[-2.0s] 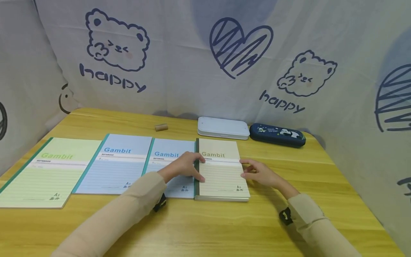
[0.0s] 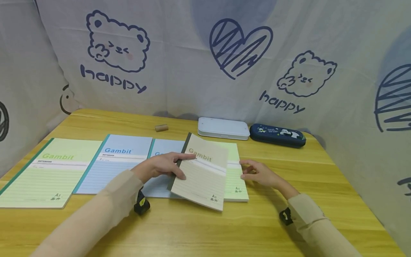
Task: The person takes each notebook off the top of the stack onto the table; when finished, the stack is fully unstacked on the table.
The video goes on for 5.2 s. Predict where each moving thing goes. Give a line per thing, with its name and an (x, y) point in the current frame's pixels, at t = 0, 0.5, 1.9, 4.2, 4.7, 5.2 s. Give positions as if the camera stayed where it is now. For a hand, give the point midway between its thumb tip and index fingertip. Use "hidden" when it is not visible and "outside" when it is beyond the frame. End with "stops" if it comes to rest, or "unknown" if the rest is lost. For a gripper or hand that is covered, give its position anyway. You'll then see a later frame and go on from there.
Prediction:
beige Gambit notebook: (201, 171) (191, 173) (129, 227) (27, 236) stops
left hand: (190, 165) (183, 164) (128, 207) (41, 209) (62, 194) (103, 171)

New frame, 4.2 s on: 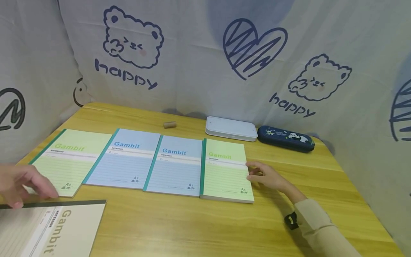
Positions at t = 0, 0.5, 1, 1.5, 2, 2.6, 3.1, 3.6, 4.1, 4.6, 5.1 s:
left hand: (54, 198) (74, 184) (114, 164) (146, 158) (174, 158) (198, 158) (207, 162) (209, 163) (208, 162) (214, 163) (216, 160)

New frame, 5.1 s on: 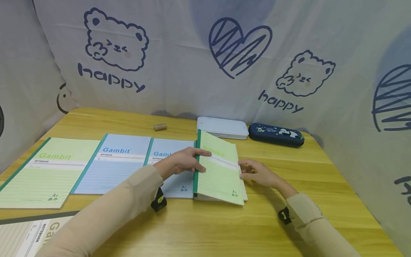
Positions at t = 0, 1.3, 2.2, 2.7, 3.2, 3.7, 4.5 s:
green Gambit notebook: (218, 168) (181, 205) (148, 231) stops
left hand: (207, 161) (173, 186) (148, 216) (150, 217) (155, 201) (170, 175) (190, 164)

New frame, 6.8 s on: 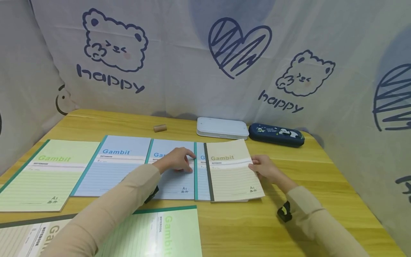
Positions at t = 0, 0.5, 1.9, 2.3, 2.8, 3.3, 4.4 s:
beige Gambit notebook: (233, 171) (253, 167) (266, 173) stops
blue Gambit notebook: (202, 172) (202, 172) (202, 172) (202, 172) (202, 172) (202, 172) (220, 172)
right hand: (245, 160) (264, 155) (272, 165) (271, 165) (257, 158) (239, 162) (232, 162)

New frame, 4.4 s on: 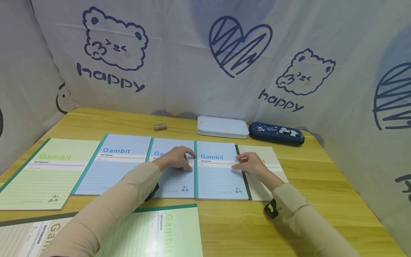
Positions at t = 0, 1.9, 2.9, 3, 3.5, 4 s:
blue Gambit notebook: (221, 170) hidden (248, 170) (248, 172) (252, 200) (255, 225)

